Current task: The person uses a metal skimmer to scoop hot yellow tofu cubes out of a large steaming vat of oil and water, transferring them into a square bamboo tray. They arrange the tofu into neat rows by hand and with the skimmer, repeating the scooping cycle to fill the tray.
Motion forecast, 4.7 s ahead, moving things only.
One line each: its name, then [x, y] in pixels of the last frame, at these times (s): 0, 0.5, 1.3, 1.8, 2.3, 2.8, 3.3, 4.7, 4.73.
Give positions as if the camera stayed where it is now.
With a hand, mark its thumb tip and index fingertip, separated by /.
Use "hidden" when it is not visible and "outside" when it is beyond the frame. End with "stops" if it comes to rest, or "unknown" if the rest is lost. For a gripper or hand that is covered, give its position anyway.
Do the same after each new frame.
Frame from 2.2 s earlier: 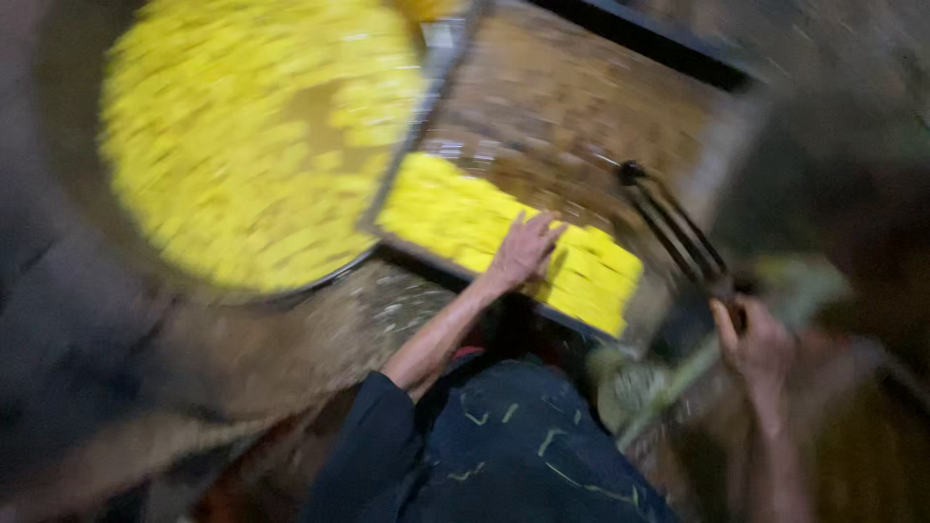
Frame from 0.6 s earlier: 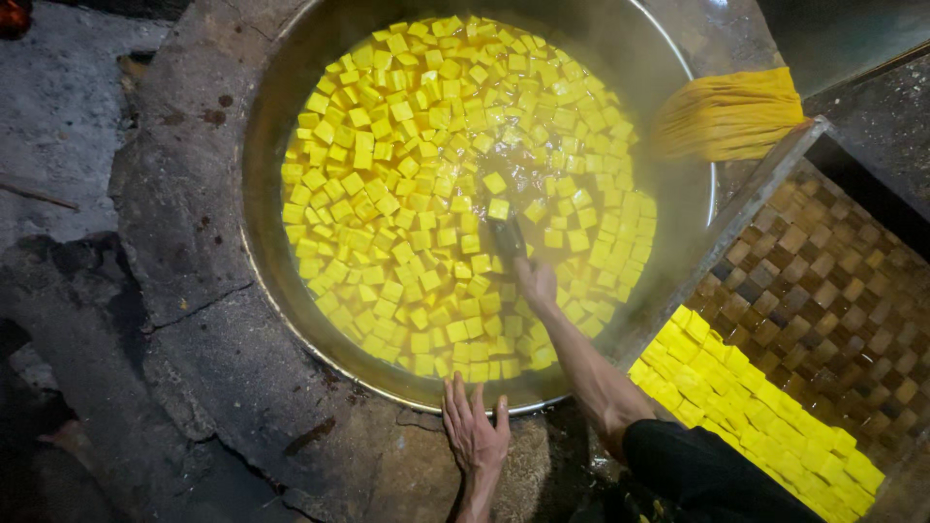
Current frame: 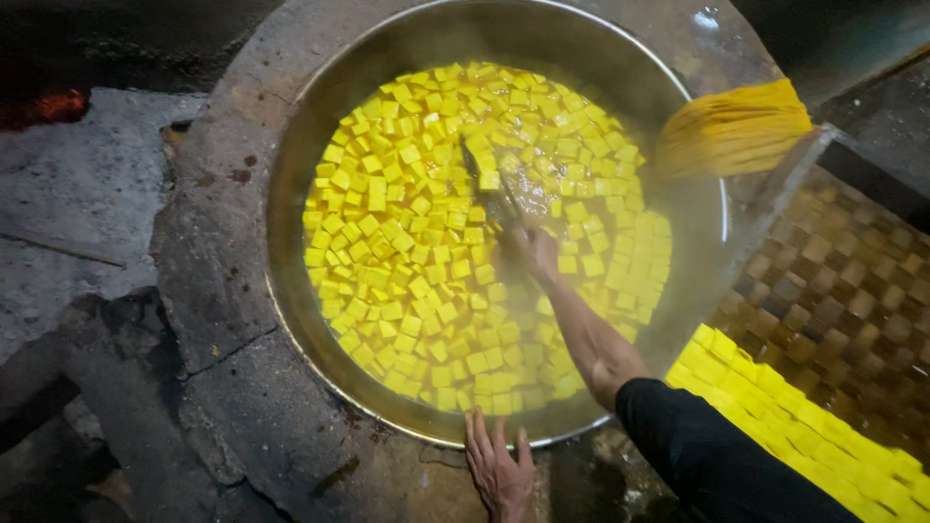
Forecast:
metal slotted skimmer: [494, 196] [558, 269] [704, 238] [814, 369] [802, 376] [590, 287] [515, 288] [497, 221] [505, 223]
scoop of yellow tofu cubes: [484, 163] [555, 255] [673, 202] [749, 323] [724, 332] [760, 342] stops
left hand: [522, 432]/[497, 416] [520, 441]/[502, 427] [511, 441]/[492, 428] [607, 450]/[597, 436] [627, 464]/[617, 451] [538, 438]/[512, 419] [532, 436]/[502, 420] [518, 423]/[498, 414] [516, 424]/[496, 415]
right hand: [509, 228]/[520, 232] [557, 303]/[555, 315] [744, 317]/[731, 323] [863, 421]/[870, 408] [851, 436]/[863, 422] [639, 373]/[627, 378] [514, 312]/[520, 323] [538, 274]/[538, 278] [553, 279]/[550, 285]

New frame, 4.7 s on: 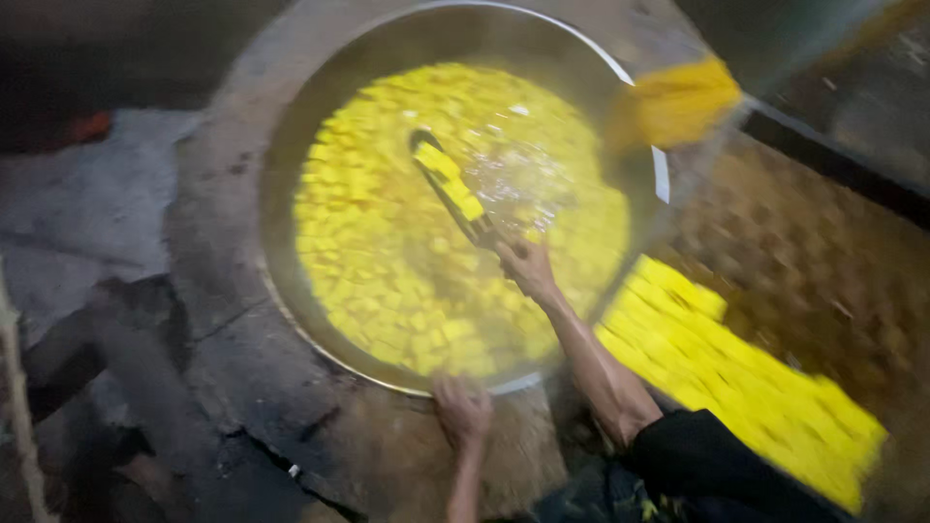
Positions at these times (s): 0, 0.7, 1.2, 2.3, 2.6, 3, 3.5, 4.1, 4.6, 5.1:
metal slotted skimmer: [459, 199] [799, 342] [794, 344] [490, 260] [485, 218] [448, 236] [486, 232] [465, 168] [498, 161] [853, 362]
scoop of yellow tofu cubes: [448, 180] [799, 332] [772, 346] hidden hidden hidden hidden hidden hidden hidden
scoop of yellow tofu cubes: hidden hidden hidden hidden [454, 209] [427, 214] [485, 224] [455, 146] [492, 145] [841, 347]
left hand: [477, 376]/[460, 370] [579, 368]/[569, 352] [704, 336]/[691, 294] [484, 374]/[456, 360] [488, 379]/[465, 365] [486, 379]/[466, 366] [484, 378]/[466, 365] [486, 380]/[467, 365] [471, 371]/[451, 357] [514, 379]/[502, 369]
right hand: [503, 246]/[504, 253] [855, 408]/[866, 402] [844, 414]/[860, 405] [489, 264]/[505, 275] [504, 231]/[519, 226] [478, 259]/[487, 260] [495, 255]/[510, 265] [470, 187]/[482, 193] [532, 218]/[531, 224] outside

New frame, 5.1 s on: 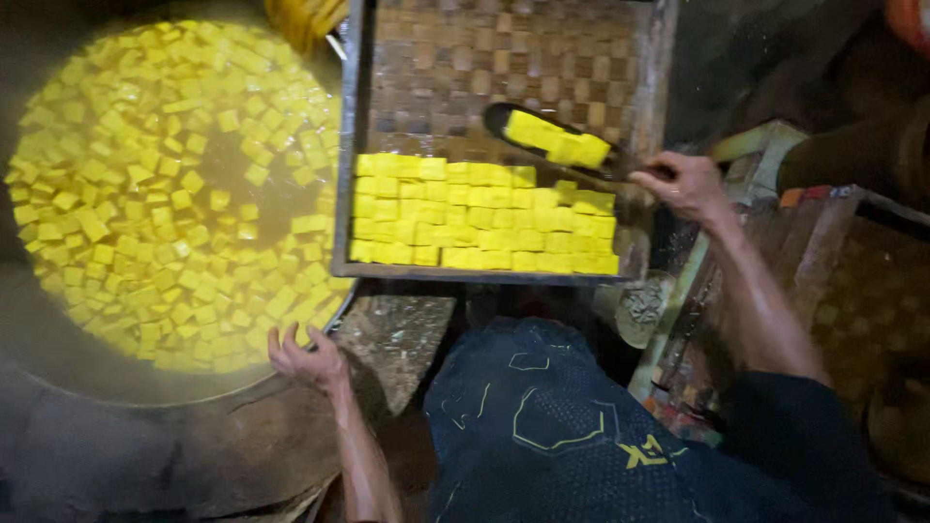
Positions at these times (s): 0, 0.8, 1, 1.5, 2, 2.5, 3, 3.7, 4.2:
metal slotted skimmer: [570, 148] [660, 110] [671, 141] [336, 169] [281, 220] [260, 185] [246, 184] [198, 150] [245, 177]
scoop of yellow tofu cubes: [557, 141] [596, 171] [587, 176] hidden hidden hidden hidden hidden hidden
scoop of yellow tofu cubes: hidden hidden hidden hidden hidden hidden [204, 163] [163, 130] [212, 163]
left hand: [311, 326]/[293, 324] [630, 187]/[631, 148] [620, 187]/[613, 172] [258, 314]/[218, 322] [286, 337]/[248, 338] [298, 340]/[271, 339] [291, 339]/[270, 339] stops
right hand: [637, 179]/[648, 169] [705, 178]/[722, 168] [700, 212]/[705, 207] [410, 220]/[412, 225] [273, 232]/[308, 245] [267, 200]/[292, 198] [251, 199]/[279, 198] [210, 166]/[234, 170] [267, 212]/[292, 204]

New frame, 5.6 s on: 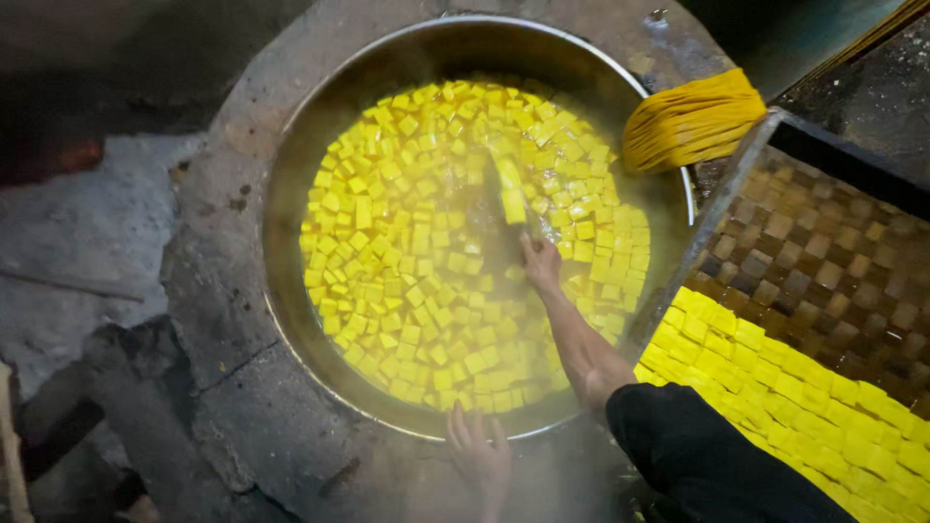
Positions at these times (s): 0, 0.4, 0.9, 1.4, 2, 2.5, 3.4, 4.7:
metal slotted skimmer: [514, 199] [596, 183] [773, 302] [778, 311] [706, 227] [493, 277] [461, 217] [492, 175]
scoop of yellow tofu cubes: [509, 185] [591, 160] [766, 287] [740, 305] stops
left hand: [494, 423]/[477, 408] [494, 419]/[474, 402] [674, 417]/[660, 388] [661, 424]/[653, 404] [457, 382]/[406, 398] [526, 424]/[489, 400] [534, 432]/[494, 409] [522, 425]/[491, 409]
right hand: [520, 231]/[523, 243] [633, 249]/[629, 258] [826, 358]/[833, 350] [818, 366]/[833, 359] [710, 332]/[700, 325] [506, 307]/[516, 318] [469, 237]/[482, 236] [512, 216]/[513, 228]

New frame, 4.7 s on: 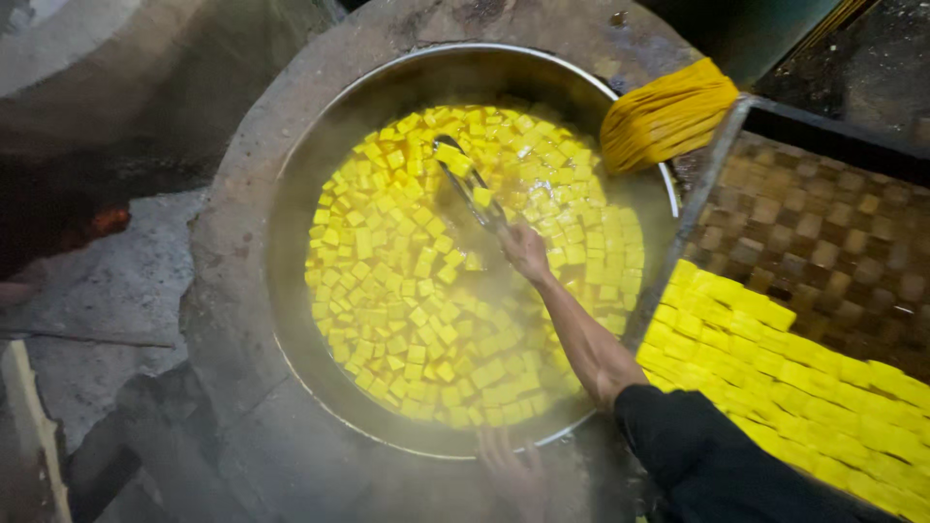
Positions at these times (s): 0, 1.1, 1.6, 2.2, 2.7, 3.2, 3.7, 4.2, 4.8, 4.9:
metal slotted skimmer: [474, 192] outside outside [676, 274] [498, 316] [453, 264] [508, 279] [543, 190] outside outside
scoop of yellow tofu cubes: [462, 170] [907, 327] [848, 334] hidden hidden hidden hidden hidden hidden hidden
scoop of yellow tofu cubes: hidden hidden hidden hidden hidden [428, 239] [499, 254] [537, 162] outside outside
left hand: [529, 436]/[497, 422] [747, 382]/[727, 354] [852, 345]/[858, 325] [463, 380]/[421, 388] [514, 429]/[473, 411] [523, 433]/[485, 416] [521, 433]/[487, 417] [508, 418]/[474, 405] [588, 410]/[566, 397] [634, 398]/[614, 384]
right hand: [497, 229]/[501, 240] outside outside [731, 354]/[723, 348] [502, 339]/[522, 349] [482, 297]/[485, 298] [507, 299]/[522, 304] [586, 258]/[581, 259] outside outside

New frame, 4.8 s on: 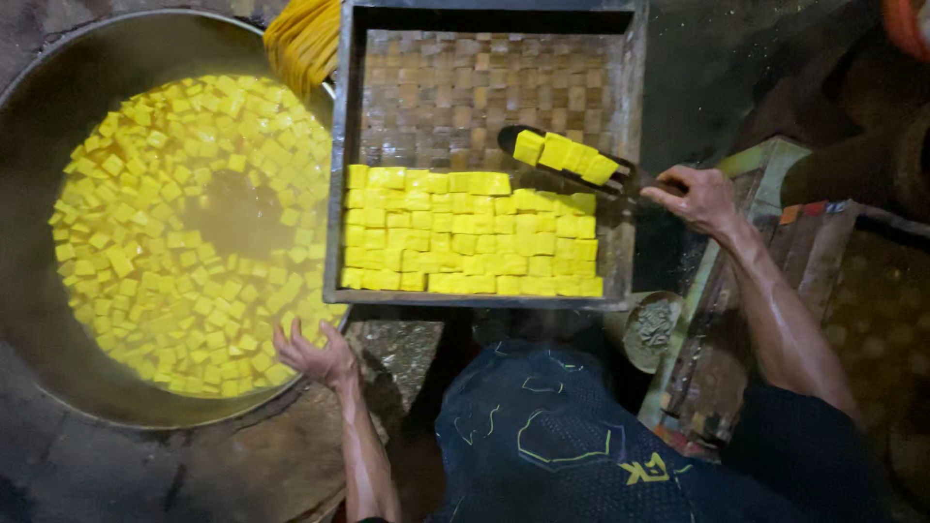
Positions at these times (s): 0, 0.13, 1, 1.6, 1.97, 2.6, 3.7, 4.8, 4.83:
metal slotted skimmer: [580, 164] [588, 175] [696, 272] [409, 192] [225, 287] [240, 263] [230, 200] [238, 147] [253, 146]
scoop of yellow tofu cubes: [564, 157] [560, 172] [548, 179] [526, 190] [526, 190] hidden hidden hidden hidden
scoop of yellow tofu cubes: hidden hidden hidden hidden hidden hidden [215, 180] [210, 129] [228, 129]
left hand: [324, 324]/[295, 322] [350, 299]/[323, 295] [599, 174]/[608, 153] [192, 365]/[156, 378] [266, 367]/[238, 363] [278, 369]/[261, 367] [286, 367]/[272, 368] stops
right hand: [644, 196]/[659, 184] [647, 196]/[663, 184] [710, 268]/[710, 269] [441, 217]/[433, 209] [256, 302]/[274, 317] [254, 269]/[283, 276] [238, 228]/[259, 228] [299, 188]/[312, 186] [317, 186]/[330, 182]

